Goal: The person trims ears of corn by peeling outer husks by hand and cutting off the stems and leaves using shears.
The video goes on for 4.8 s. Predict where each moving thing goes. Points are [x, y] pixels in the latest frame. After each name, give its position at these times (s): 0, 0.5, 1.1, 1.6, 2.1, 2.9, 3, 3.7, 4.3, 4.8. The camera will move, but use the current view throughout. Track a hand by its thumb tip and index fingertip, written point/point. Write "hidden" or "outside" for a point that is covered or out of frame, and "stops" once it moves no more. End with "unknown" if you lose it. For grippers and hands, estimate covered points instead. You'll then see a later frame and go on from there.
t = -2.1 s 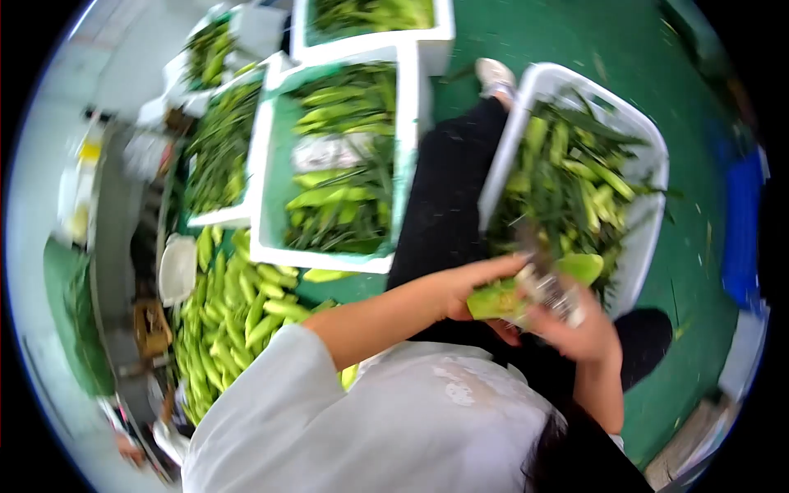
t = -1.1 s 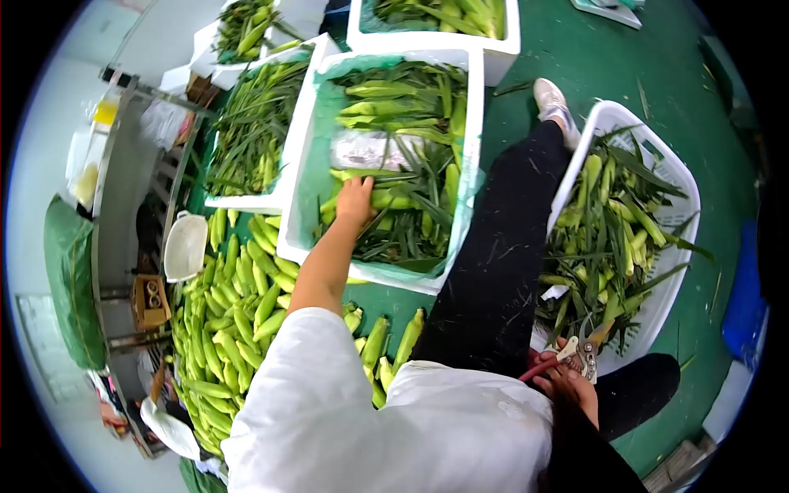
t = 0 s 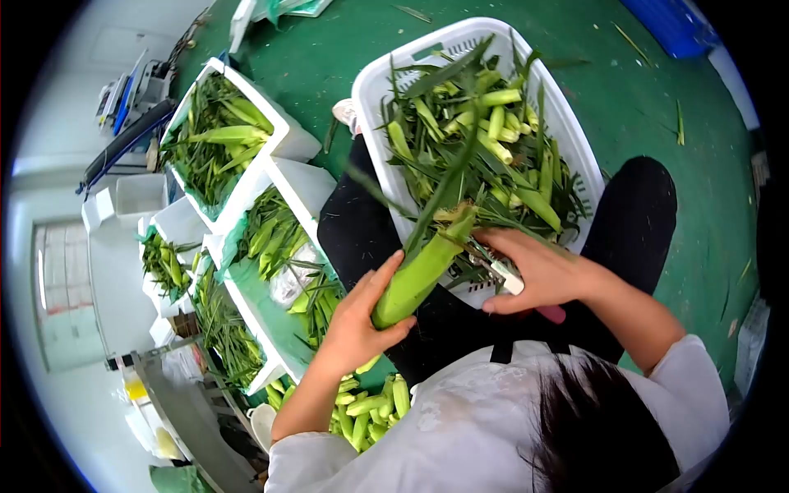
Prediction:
pruning shears with pink handles: [503, 274] [516, 279] [551, 224] [482, 249] [470, 337] [463, 254] [475, 245] [508, 236] [512, 231] [567, 205]
green ear of corn: [419, 274] [436, 253] [393, 241] [389, 222] [360, 257] [405, 252] [411, 247] [469, 264] [475, 258] [501, 249]
left hand: [408, 323]/[393, 253] [442, 293]/[420, 222] [379, 235]/[424, 215] [355, 237]/[356, 203] [314, 234]/[342, 220] [388, 262]/[409, 239] [382, 254]/[410, 230] [456, 279]/[464, 228] [467, 286]/[464, 237] [445, 275]/[462, 275]
right hand: [486, 305]/[477, 242] [500, 313]/[485, 280] [527, 257]/[517, 240] [458, 272]/[467, 226] [497, 362]/[463, 352] [444, 284]/[446, 252] [456, 273]/[454, 242] [485, 280]/[487, 239] [502, 263]/[491, 250] [545, 222]/[538, 209]

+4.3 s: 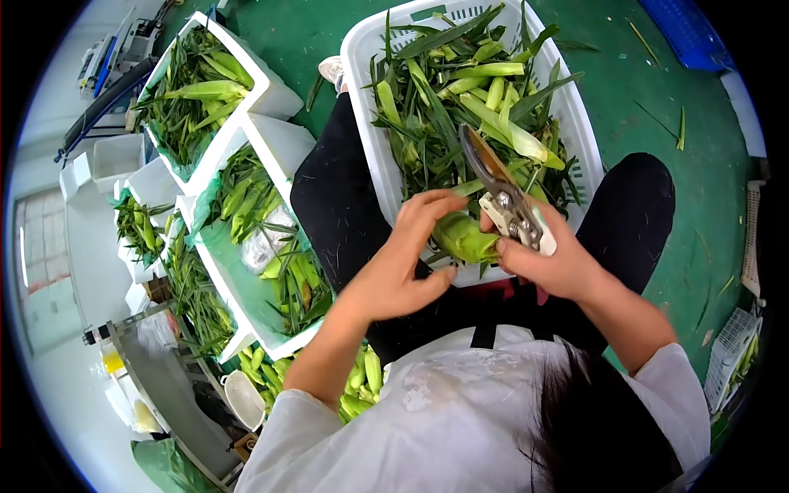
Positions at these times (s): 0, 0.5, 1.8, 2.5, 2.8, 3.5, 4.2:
pruning shears with pink handles: [514, 214] [578, 195] [545, 111] [478, 254] [475, 273] [509, 230] [491, 204]
green ear of corn: [465, 237] [488, 231] [294, 459] hidden hidden hidden hidden
green ear of corn: hidden hidden hidden [280, 274] [291, 273] [412, 252] [435, 242]
left hand: [456, 270]/[457, 214] [431, 255]/[449, 256] [302, 459]/[307, 456] [293, 275]/[274, 262] [296, 286]/[286, 277] [412, 307]/[406, 237] [450, 231]/[437, 193]
right hand: [500, 249]/[488, 233] [551, 209]/[544, 193] [527, 87]/[521, 96] [485, 261]/[475, 255] [478, 303]/[459, 269] [494, 270]/[473, 202] [488, 222]/[508, 167]

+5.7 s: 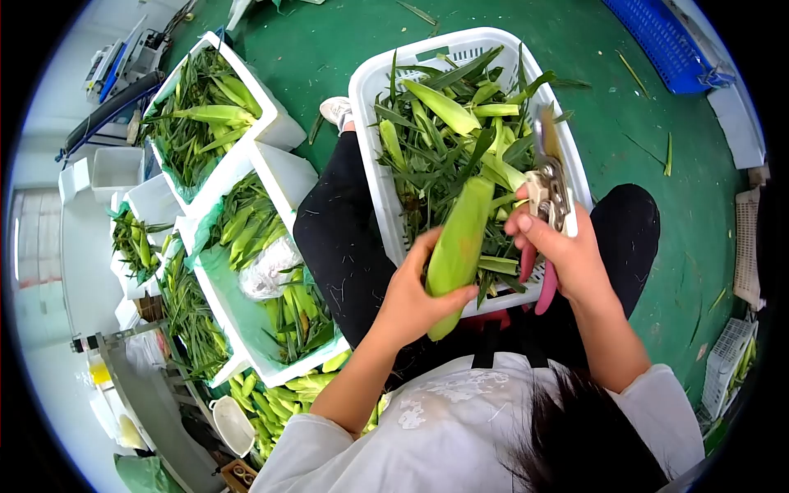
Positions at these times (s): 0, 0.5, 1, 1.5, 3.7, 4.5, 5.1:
pruning shears with pink handles: [550, 203] [526, 245] [484, 280] [485, 313] [550, 329] [730, 250] [457, 325]
green ear of corn: [457, 253] [441, 274] [439, 288] [446, 305] hidden hidden hidden
plastic-wrapped ice bottle: [270, 269] [270, 269] [270, 269] [270, 269] [647, 311] hidden hidden
left hand: [475, 289]/[443, 227] [422, 291]/[415, 247] [442, 296]/[426, 305] [414, 277]/[469, 289] [523, 435]/[564, 436] [386, 283]/[383, 259] [278, 261]/[272, 258]
right hand: [522, 218]/[520, 199] [493, 276]/[486, 245] [456, 301]/[453, 267] [467, 345]/[449, 305] [622, 288]/[565, 285] [735, 270]/[730, 241] [473, 318]/[463, 296]

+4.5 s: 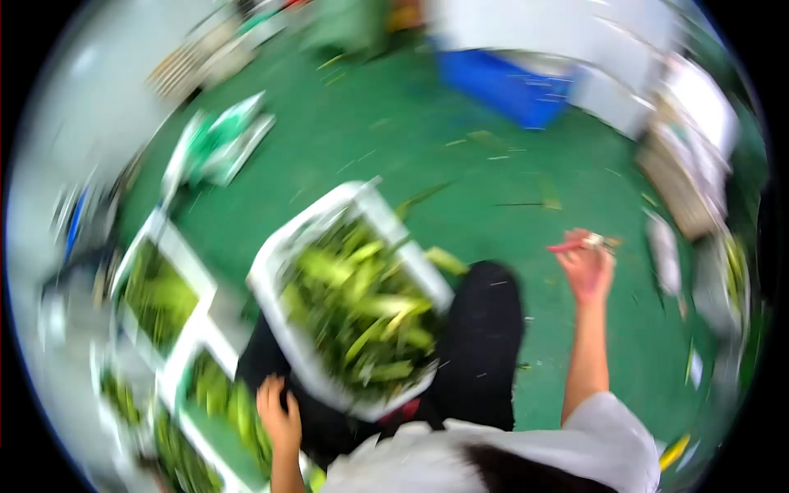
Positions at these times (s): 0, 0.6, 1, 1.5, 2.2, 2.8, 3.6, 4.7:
pruning shears with pink handles: [589, 243] [354, 419] [324, 392] [332, 380] [359, 359] [357, 364] [353, 356] [347, 376]
green ear of corn: hidden [242, 406] [240, 419] [299, 382] [310, 362] [298, 352] [302, 428] hidden
left hand: [290, 399]/[282, 385] [245, 409]/[240, 408] [231, 416]/[247, 414] [304, 407]/[281, 373] [319, 365]/[305, 337] [264, 362]/[281, 348] [275, 407]/[305, 392] outside
right hand: [603, 253]/[586, 235] [353, 410]/[354, 399] [319, 415]/[318, 387] [327, 404]/[322, 359] [347, 379]/[349, 373] [343, 375]/[356, 339] [346, 357]/[345, 353] [340, 383]/[346, 376]

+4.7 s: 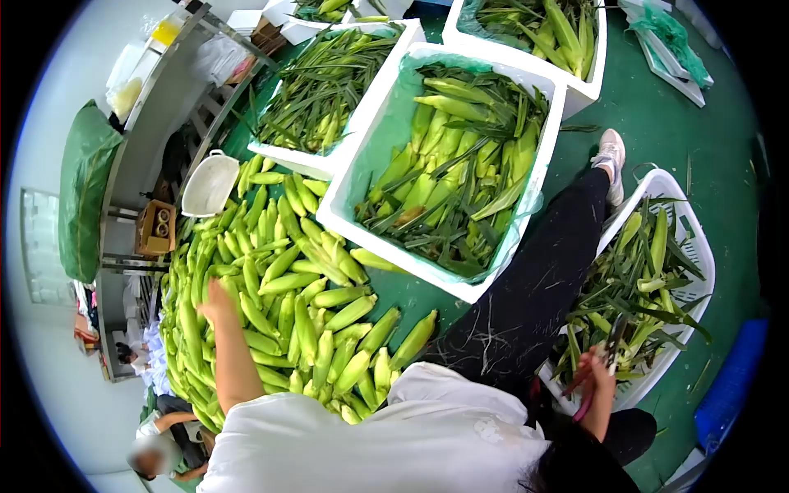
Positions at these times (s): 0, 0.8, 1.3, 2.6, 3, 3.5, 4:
pruning shears with pink handles: [604, 361] [601, 392] [622, 371] [621, 416] [636, 369] [648, 402] [625, 384]
green ear of corn: hidden [500, 153] [624, 275] [683, 308] [663, 321] [664, 315] [649, 327]
left hand: [200, 290]/[209, 275] [501, 140]/[499, 156] [609, 321]/[603, 272] [691, 316]/[687, 291] [674, 313]/[666, 296] [677, 307]/[668, 291] [665, 325]/[651, 306]
right hand: [600, 358]/[595, 349] [599, 406]/[591, 378] [603, 386]/[644, 345] [612, 426]/[618, 394] [633, 364]/[633, 358] [640, 393]/[655, 384] [614, 393]/[630, 370]

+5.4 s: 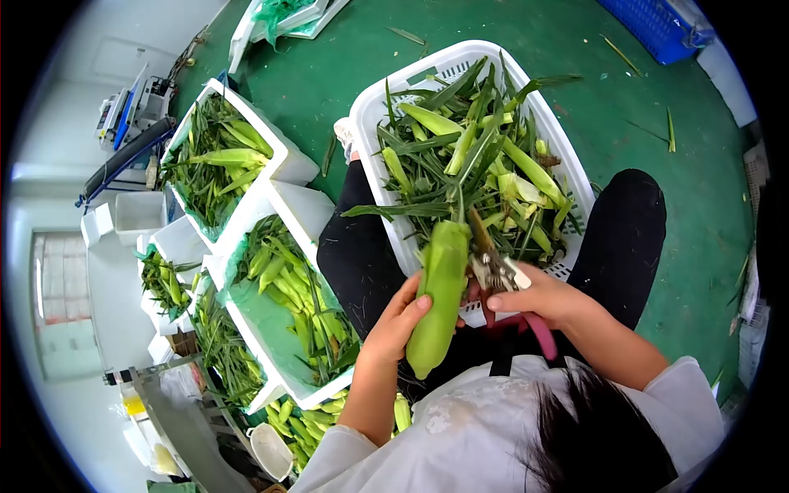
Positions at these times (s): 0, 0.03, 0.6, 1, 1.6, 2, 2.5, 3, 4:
pruning shears with pink handles: [499, 274] [499, 267] [485, 344] [475, 303] [508, 278] [493, 283] [454, 236] [573, 232] [568, 235]
green ear of corn: [439, 296] [441, 303] [296, 400] hidden hidden hidden hidden hidden hidden
green ear of corn: hidden hidden hidden [299, 357] [311, 334] [287, 333] [361, 246] [422, 230] [419, 240]
left hand: [425, 295]/[438, 270] [429, 300]/[444, 276] [280, 406]/[291, 386] [286, 485]/[284, 476] [336, 332]/[330, 344] [312, 335]/[322, 339] [368, 308]/[335, 273] [383, 269]/[393, 223] [401, 224]/[436, 215]
right hand: [488, 298]/[475, 277] [485, 296]/[475, 275] [489, 381]/[477, 334] [471, 311]/[471, 292] [511, 276]/[502, 274] [485, 301]/[475, 273] [444, 266]/[444, 203] [553, 259]/[557, 230] [550, 260]/[567, 215]

